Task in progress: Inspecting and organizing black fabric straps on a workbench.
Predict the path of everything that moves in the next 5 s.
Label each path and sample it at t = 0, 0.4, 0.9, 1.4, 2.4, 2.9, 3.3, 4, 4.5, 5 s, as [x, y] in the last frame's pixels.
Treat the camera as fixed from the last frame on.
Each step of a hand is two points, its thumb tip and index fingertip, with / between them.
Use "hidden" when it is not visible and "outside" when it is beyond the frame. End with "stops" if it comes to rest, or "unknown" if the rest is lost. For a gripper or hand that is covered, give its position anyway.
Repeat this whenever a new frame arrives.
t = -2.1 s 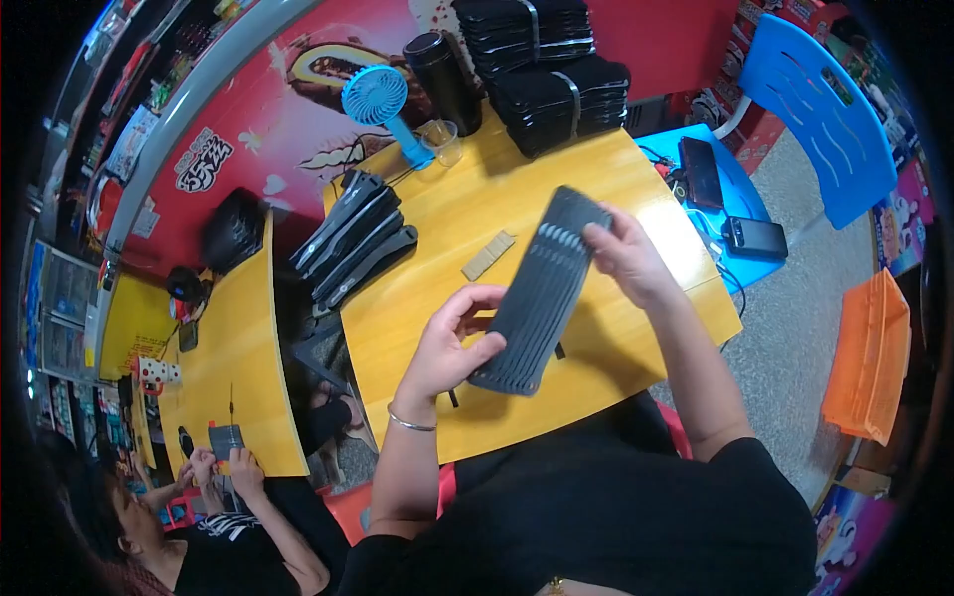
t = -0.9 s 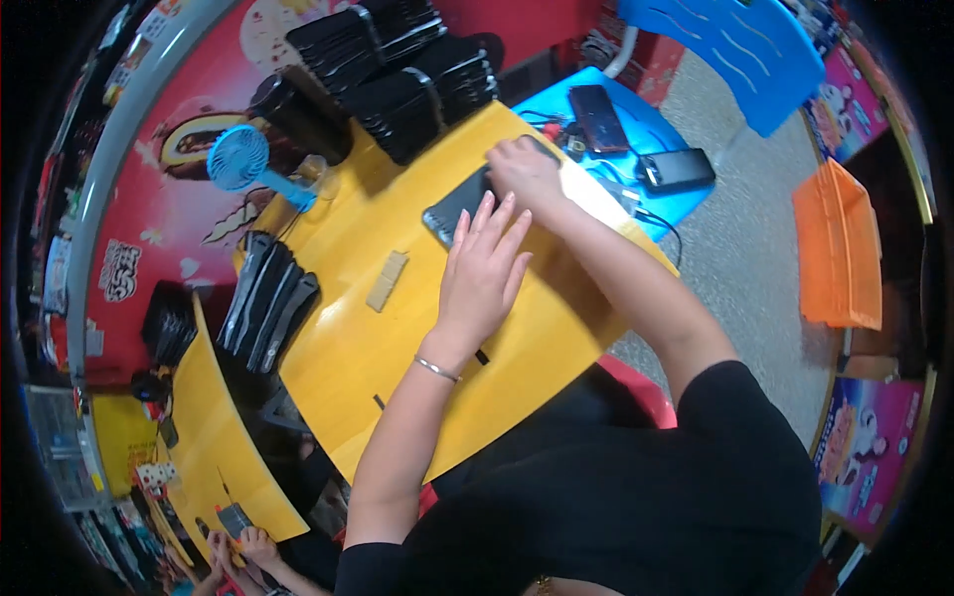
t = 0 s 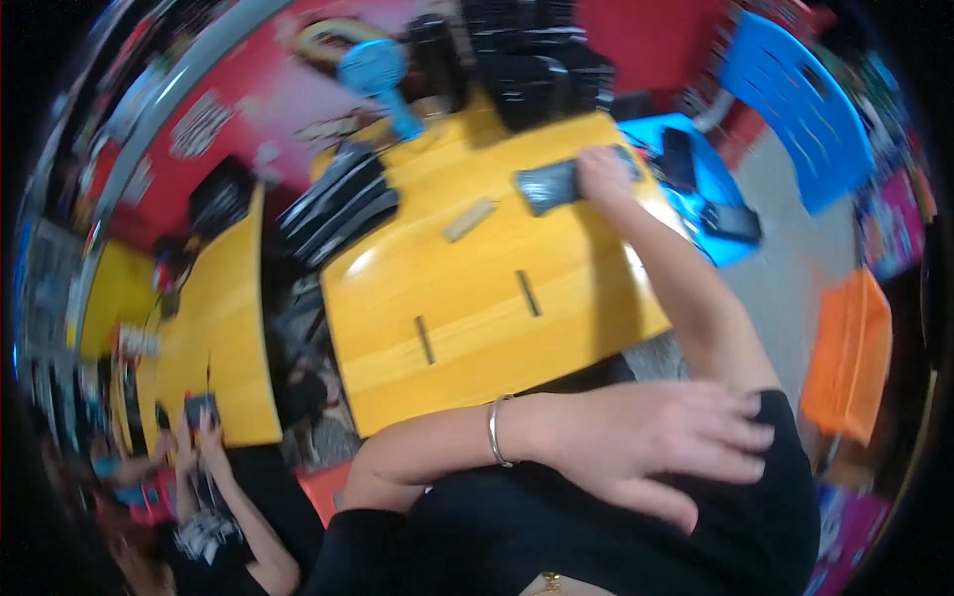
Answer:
bundle of black fabric straps: [355, 229] [355, 229] [355, 229] [361, 232] [356, 242] [354, 247] [290, 299] [272, 416] [383, 398] [406, 386]
left hand: [678, 523]/[762, 457] outside [376, 252]/[362, 233] [398, 199]/[398, 196] [400, 218]/[395, 210] [392, 241]/[388, 234] [294, 297]/[275, 289] [207, 397]/[223, 390] [328, 360]/[344, 333] [362, 336]/[382, 315]
right hand: [590, 163]/[587, 163] [581, 166]/[576, 152] [413, 203]/[416, 182] [416, 200]/[412, 174] [417, 217]/[373, 187] [410, 207]/[379, 187] unknown

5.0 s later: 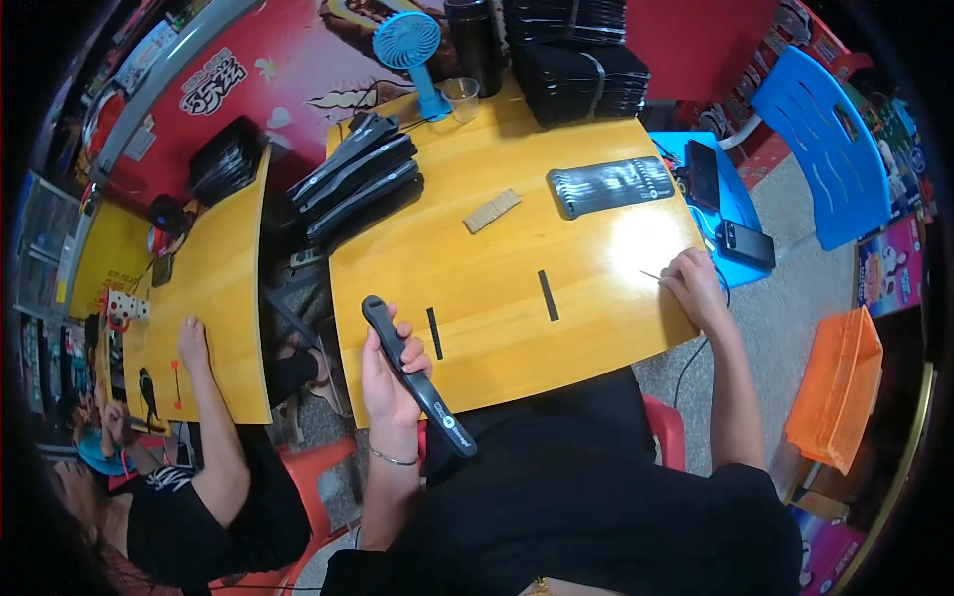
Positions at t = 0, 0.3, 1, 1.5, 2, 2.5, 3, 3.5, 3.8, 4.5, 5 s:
bundle of black fabric straps: [414, 378] [400, 387] [420, 357] [437, 311] [420, 350] [412, 342] [399, 335] [365, 344] [361, 355] [367, 394] [397, 428]
wooden toothpick: [653, 276] [530, 198] [441, 281] [560, 299] [528, 342] [527, 342] [517, 337] [489, 351] [482, 356] stops
left hand: [373, 324]/[396, 302] [356, 338]/[378, 317] [437, 363]/[398, 328] [479, 367]/[455, 340] [456, 362]/[451, 330] [433, 349]/[435, 323] [486, 364]/[465, 314] [443, 347]/[423, 320] [445, 350]/[420, 326] [456, 354]/[420, 335] [458, 354]/[426, 349]
right hand: [670, 280]/[675, 271] [545, 221]/[550, 202] [448, 332]/[414, 270] [531, 320]/[517, 307] [511, 361]/[496, 351] [508, 374]/[495, 349] [508, 347]/[493, 370] [516, 354]/[490, 332] [512, 362]/[478, 339] [507, 362]/[475, 333] [499, 359]/[472, 328]

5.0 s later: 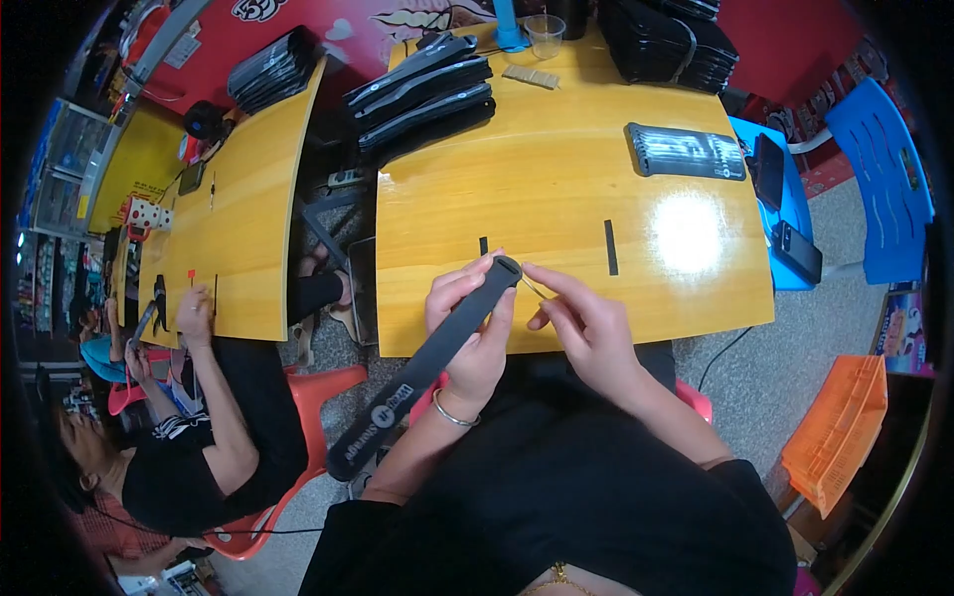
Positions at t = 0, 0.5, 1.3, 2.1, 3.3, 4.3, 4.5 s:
bundle of black fabric straps: [432, 362] [423, 350] [401, 247] [447, 252] [467, 195] [404, 286] [404, 234]
wooden toothpick: [537, 291] [533, 288] [515, 281] hidden hidden hidden hidden
single black strap with logo: hidden hidden hidden hidden [491, 220] [674, 135] [621, 107]
left hand: [514, 289]/[484, 276] [520, 288]/[487, 260] [526, 281]/[505, 240] [498, 332]/[500, 317] [477, 244]/[519, 247] [391, 325]/[408, 330] [411, 273]/[443, 269]
right hand: [557, 303]/[537, 262] [545, 298]/[523, 261] [538, 282]/[528, 273] [573, 283]/[562, 275] [601, 260]/[601, 196] [765, 112]/[758, 91] [671, 122]/[659, 102]

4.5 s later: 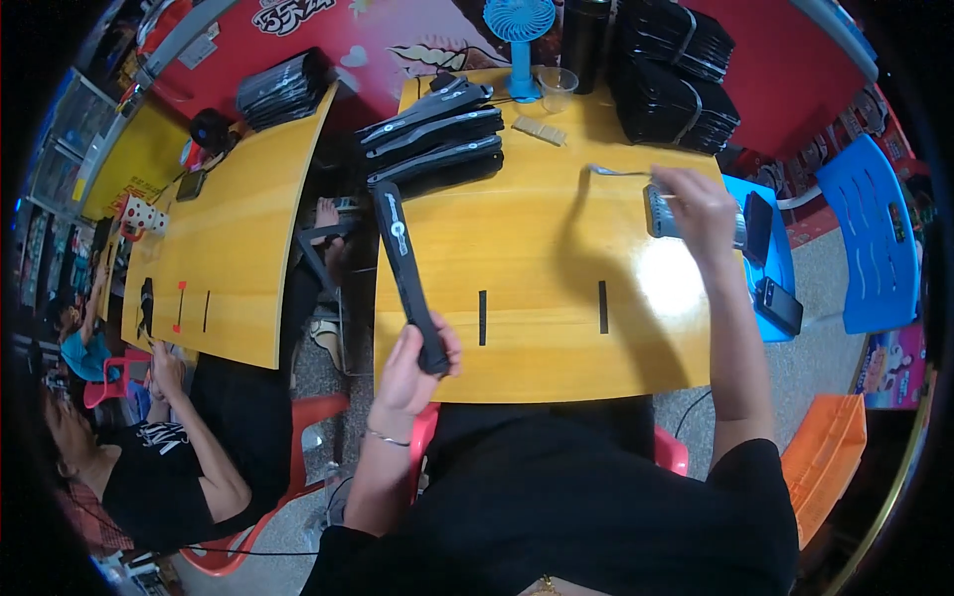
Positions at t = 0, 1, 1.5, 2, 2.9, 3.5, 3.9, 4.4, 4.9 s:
bundle of black fabric straps: [408, 280] [397, 302] [396, 324] [397, 328] [429, 408] [410, 356] [407, 284] [424, 292] [475, 285]
wooden toothpick: hidden [525, 331] [526, 334] [527, 336] [529, 343] [511, 321] [505, 321] [516, 340] hidden
single black strap with logo: [626, 173] [614, 199] stops
left hand: [413, 320]/[443, 317] [498, 320]/[472, 283] [510, 330]/[475, 293] [511, 336]/[474, 299] [518, 344]/[489, 323] [506, 331]/[483, 301] [508, 321]/[475, 268] [519, 349]/[511, 309] [527, 362]/[529, 318]
right hand: [671, 189]/[663, 170] [546, 340]/[533, 300] [547, 342]/[531, 306] [547, 346]/[529, 311] [540, 346]/[523, 319] [531, 331]/[517, 306] [536, 325]/[519, 309] [548, 332]/[533, 322] [534, 376]/[527, 354]

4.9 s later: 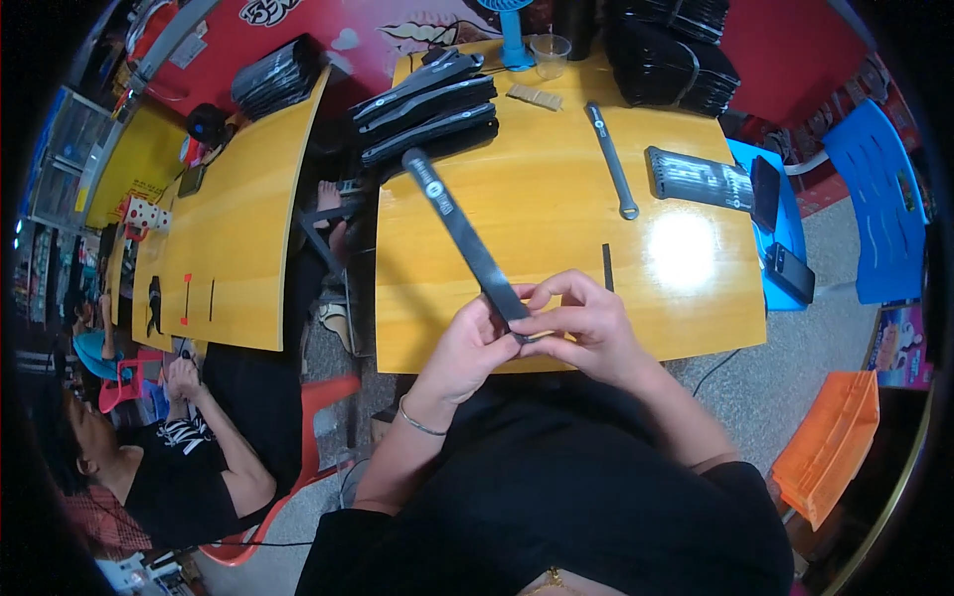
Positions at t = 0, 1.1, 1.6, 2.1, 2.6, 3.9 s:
bundle of black fabric straps: [471, 250] [476, 336] [434, 261] [439, 257] [448, 252] [398, 281]
wooden toothpick: hidden hidden [571, 223] [611, 186] [579, 199] [525, 303]
single black strap with logo: hidden [783, 155] [557, 167] [572, 169] [571, 164] [589, 167]
left hand: [529, 329]/[530, 283] [453, 368]/[453, 374] [426, 303]/[450, 324] [430, 297]/[452, 317] [448, 290]/[479, 304] [485, 285]/[470, 254]
right hand: [536, 342]/[527, 319] [814, 133]/[794, 124] [590, 219]/[587, 212] [618, 190]/[619, 180] [591, 203]/[590, 181] [549, 318]/[530, 274]

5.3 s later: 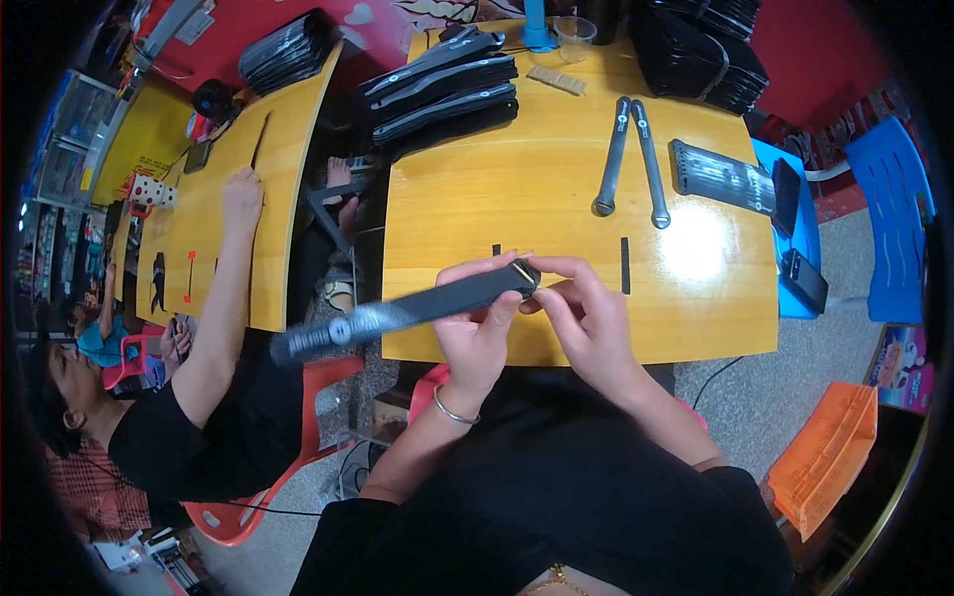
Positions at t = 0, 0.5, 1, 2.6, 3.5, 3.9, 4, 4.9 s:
bundle of black fabric straps: [413, 310] [420, 230] [509, 221] [446, 253] [428, 226] [436, 231] [435, 231] [442, 220]
wooden toothpick: [525, 274] [518, 278] hidden hidden hidden [615, 194] [618, 189] [616, 184]
single black strap with logo: hidden hidden hidden [591, 100] [571, 144] [588, 147] stops
left hand: [516, 288]/[495, 258] [534, 289]/[512, 238] [530, 326]/[535, 309] [443, 311]/[453, 314] [440, 272]/[470, 265] [446, 273]/[477, 261] [446, 273]/[476, 260] [464, 269]/[488, 244]
right hand: [545, 290]/[538, 264] [547, 286]/[539, 273] [585, 276]/[573, 266] [611, 131]/[594, 109] [579, 210]/[577, 185] [622, 200]/[624, 186] [626, 194]/[628, 181] [628, 187]/[628, 172]

